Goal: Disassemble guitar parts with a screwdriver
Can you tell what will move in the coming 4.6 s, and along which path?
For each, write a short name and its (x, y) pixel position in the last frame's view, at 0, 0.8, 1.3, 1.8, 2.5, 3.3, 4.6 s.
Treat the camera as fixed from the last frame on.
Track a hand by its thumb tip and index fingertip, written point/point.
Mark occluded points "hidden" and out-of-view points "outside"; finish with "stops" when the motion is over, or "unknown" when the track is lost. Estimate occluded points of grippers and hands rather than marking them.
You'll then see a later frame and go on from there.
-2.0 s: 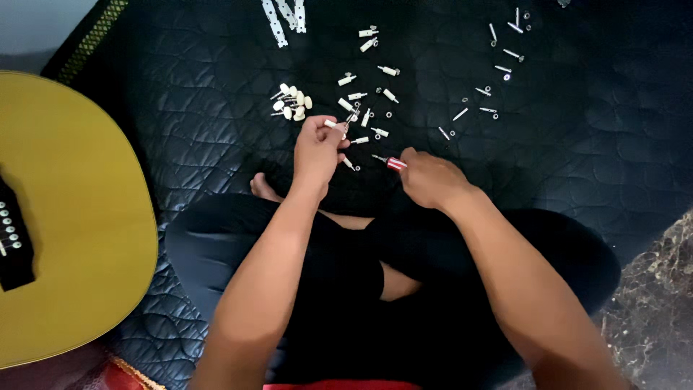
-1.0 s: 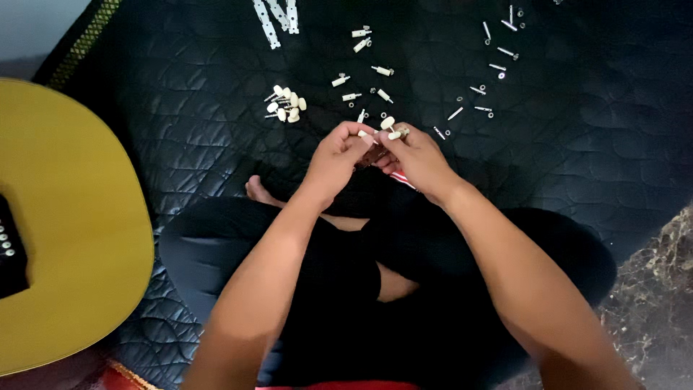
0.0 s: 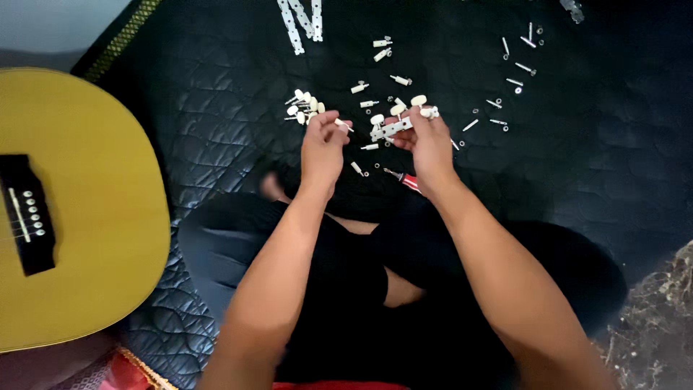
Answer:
flag-patterned screwdriver: (410, 182) (410, 182) (410, 182) (410, 182) (410, 182) (440, 149) (322, 131)
metal guitar tuner plate assembly: (398, 127) (399, 126) (369, 111) (282, 30) (296, 35) (342, 63) (265, 33)
white tuner roller post: (342, 125) (302, 130) (302, 130) (329, 115) (370, 91) (369, 99) (369, 99)
tuning key with cream knob: (397, 110) hidden hidden (288, 56) (306, 57) (361, 69) hidden
tuning key with cream knob: (377, 120) hidden hidden hidden (296, 82) (361, 100) (302, 59)
left hand: (341, 128)/(337, 114) (391, 157)/(386, 130) (363, 134)/(366, 129) (265, 54)/(281, 44) (283, 54)/(301, 42) (343, 84)/(353, 55) (276, 52)/(272, 27)
right hand: (414, 108)/(403, 117) (386, 120)/(387, 127) (400, 109)/(370, 119) (291, 115)/(288, 106) (377, 109)/(382, 108) (427, 165)/(428, 145) (309, 135)/(321, 135)

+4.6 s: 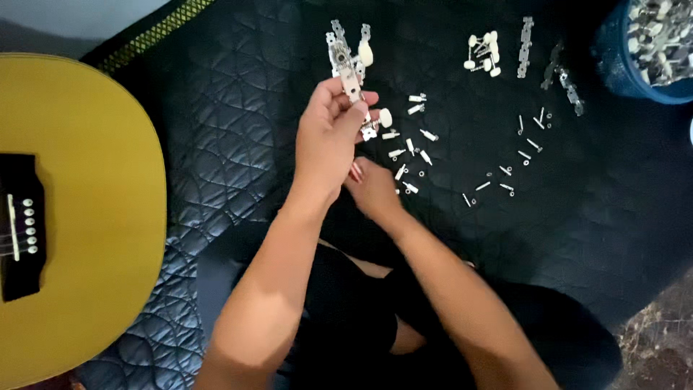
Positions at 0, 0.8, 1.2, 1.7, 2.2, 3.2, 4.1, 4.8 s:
flag-patterned screwdriver: (356, 172) (439, 154) (442, 177) (358, 183) (489, 218) (528, 221) (508, 227) (506, 232)
metal guitar tuner plate assembly: (352, 87) (391, 106) (371, 111) (352, 86) (440, 136) (481, 202) (450, 185) (444, 190)
tuning key with cream knob: (383, 118) (407, 143) (418, 149) (372, 166) (345, 176) stops
left hand: (360, 107)/(358, 82) (391, 127)/(396, 102) (374, 125)/(380, 105) (348, 112)/(360, 86) (434, 146)/(448, 132) (471, 200)/(477, 188) (455, 171)/(465, 175) (453, 186)/(456, 176)
right hand: (340, 173)/(350, 174) (406, 153)/(411, 143) (416, 152)/(421, 146) (343, 183)/(350, 177) (470, 223)/(471, 190) (491, 216)/(506, 191) (508, 236)/(499, 211) (493, 249)/(499, 221)

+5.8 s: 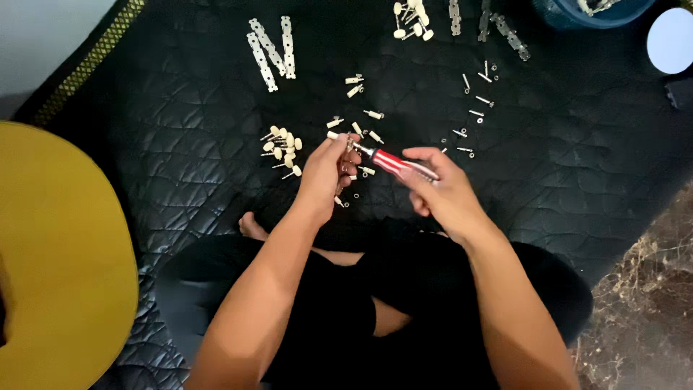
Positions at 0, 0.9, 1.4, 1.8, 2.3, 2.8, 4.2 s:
flag-patterned screwdriver: (394, 165) (398, 156) (405, 150) (409, 150) (413, 149) (417, 152) (404, 156)
left hand: (342, 138)/(359, 139) (340, 128)/(356, 129) (340, 128)/(356, 128) (340, 126)/(357, 124) (347, 130)/(364, 126) (350, 132)/(368, 129) (345, 131)/(362, 129)
right hand: (401, 173)/(405, 156) (432, 144)/(408, 140) (410, 167)/(422, 138) (415, 176)/(426, 135) (463, 138)/(433, 129) (434, 149)/(437, 135) (442, 143)/(424, 136)

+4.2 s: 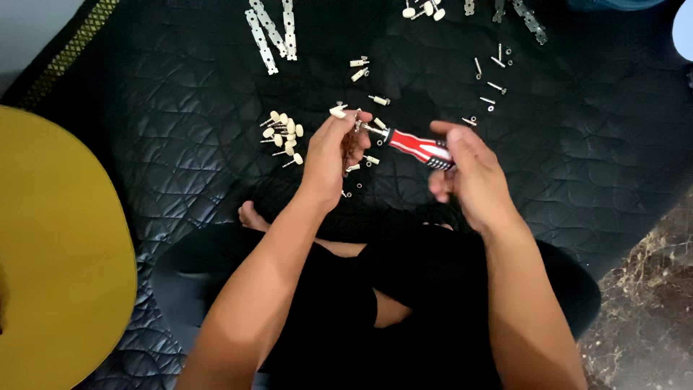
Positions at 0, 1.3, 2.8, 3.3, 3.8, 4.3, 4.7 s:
flag-patterned screwdriver: (414, 147) (416, 153) (411, 150) (418, 150) (413, 171) (407, 200) (407, 200)
left hand: (351, 119)/(369, 117) (353, 121)/(370, 120) (352, 124)/(369, 123) (347, 116)/(366, 119) (341, 125)/(353, 132) (352, 130)/(362, 137) (361, 131)/(367, 143)
right hand: (455, 134)/(435, 126) (417, 169)/(423, 144) (421, 174)/(420, 143) (427, 173)/(428, 146) (426, 178)/(421, 165) (396, 168)/(397, 167) (370, 141)/(370, 136)

